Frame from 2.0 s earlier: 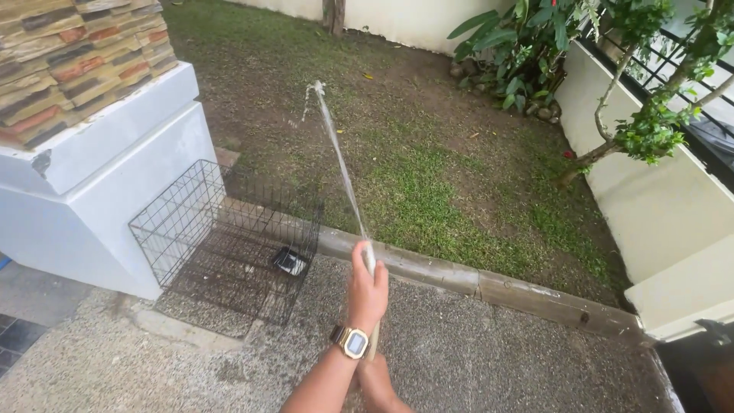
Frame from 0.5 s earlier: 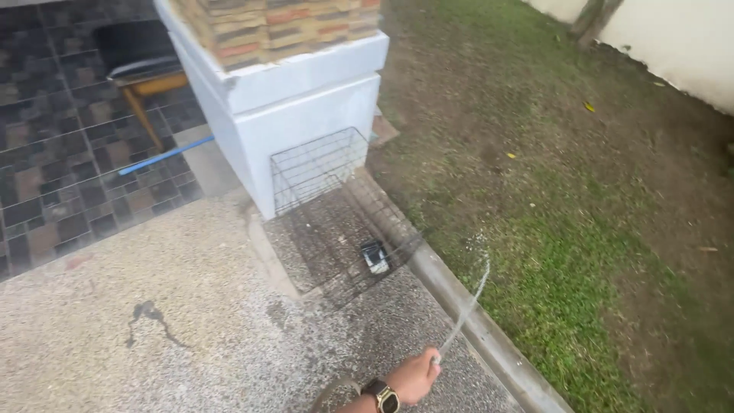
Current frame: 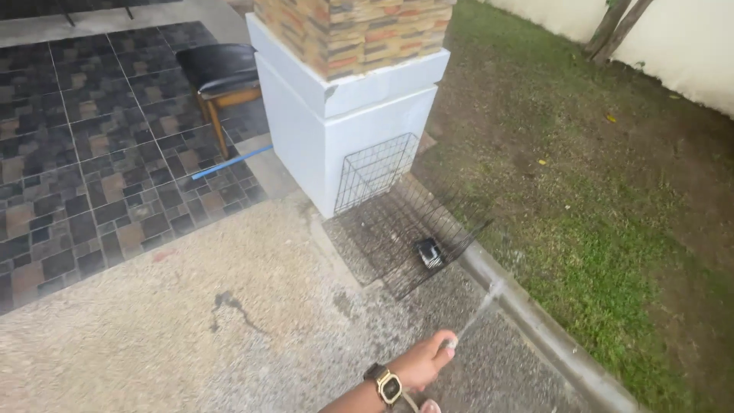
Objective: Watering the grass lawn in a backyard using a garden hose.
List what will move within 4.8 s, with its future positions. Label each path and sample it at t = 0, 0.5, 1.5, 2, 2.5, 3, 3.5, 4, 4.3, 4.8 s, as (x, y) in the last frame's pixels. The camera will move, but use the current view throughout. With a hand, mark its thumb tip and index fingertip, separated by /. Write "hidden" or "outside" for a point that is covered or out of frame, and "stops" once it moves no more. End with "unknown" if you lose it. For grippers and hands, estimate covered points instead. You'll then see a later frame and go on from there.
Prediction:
beige garden hose: (447, 345) (423, 331) (634, 244) (625, 168) (643, 120) (667, 93) (656, 47) (637, 24) (635, 20) (648, 14)
left hand: (453, 351)/(457, 345) (430, 338)/(438, 327) (670, 155)/(664, 149) (630, 95)/(629, 94) (622, 61)/(615, 62) (643, 44)/(638, 44) (635, 4)/(629, 1) outside outside outside

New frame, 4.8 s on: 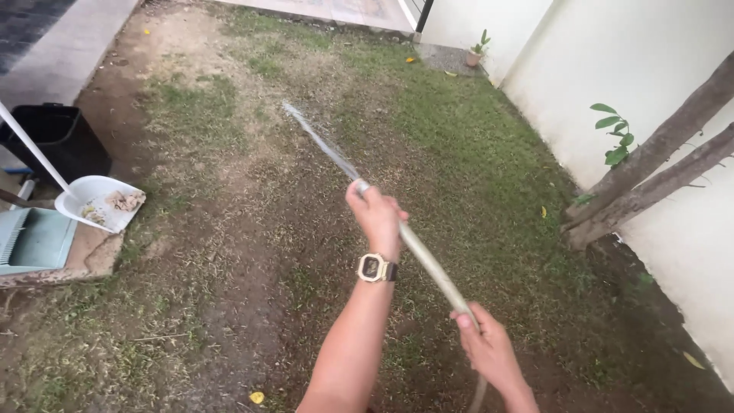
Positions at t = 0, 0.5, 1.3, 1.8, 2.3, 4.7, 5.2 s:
beige garden hose: (431, 266) (418, 226) (442, 214) (512, 236) (569, 314) (525, 104) (532, 79)
left hand: (367, 189)/(367, 180) (353, 186)/(351, 180) (387, 184)/(381, 178) (479, 195)/(474, 188) (520, 290)/(510, 281) (508, 79)/(502, 79) (513, 55)/(509, 56)
right hand: (459, 316)/(449, 319) (447, 251)/(447, 263) (473, 230)/(474, 237) (536, 254)/(517, 257) (595, 316)/(590, 333) (529, 117)/(536, 128) (535, 89)/(543, 98)

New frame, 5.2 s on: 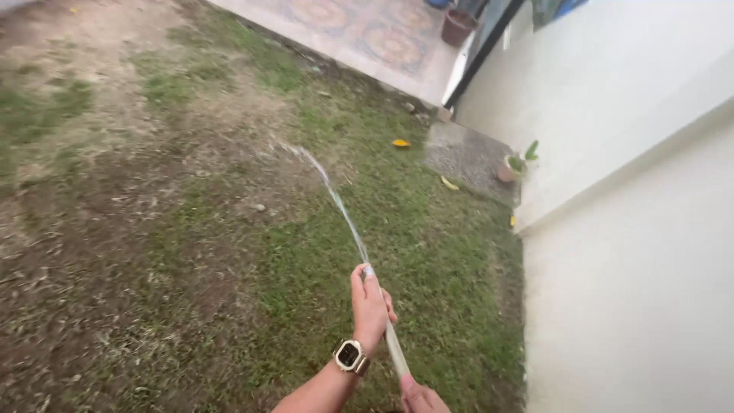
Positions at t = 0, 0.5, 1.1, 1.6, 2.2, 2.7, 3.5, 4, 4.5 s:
beige garden hose: (396, 350) (504, 306) (563, 252) (569, 208) (565, 174) (531, 151) (458, 133) (427, 95) (424, 74)
left hand: (368, 275)/(372, 267) (479, 252)/(478, 247) (545, 204)/(544, 203) (563, 162)/(563, 163) (542, 140)/(539, 139) (506, 128)/(498, 126) (434, 112)/(428, 110) (426, 95)/(418, 94) (425, 72)/(417, 74)
right hand: (404, 374)/(409, 411) (512, 328)/(515, 351) (563, 270)/(575, 294) (566, 222)/(571, 240) (567, 180)/(573, 193) (538, 158)/(544, 168) (464, 132)/(456, 141) (443, 90)/(425, 99) (434, 72)/(420, 76)

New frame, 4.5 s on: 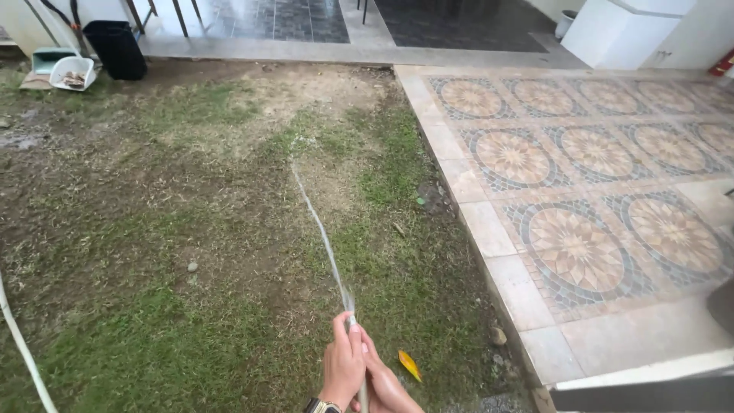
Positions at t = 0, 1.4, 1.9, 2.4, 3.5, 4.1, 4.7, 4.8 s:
beige garden hose: (352, 325) (411, 226) (441, 187) (442, 176) (428, 189) (417, 191) stops
right hand: (359, 341)/(352, 322) (398, 195)/(391, 190) (442, 186)/(432, 186) (442, 174)/(432, 174) (432, 182)/(422, 181) (422, 184)/(412, 184) stops

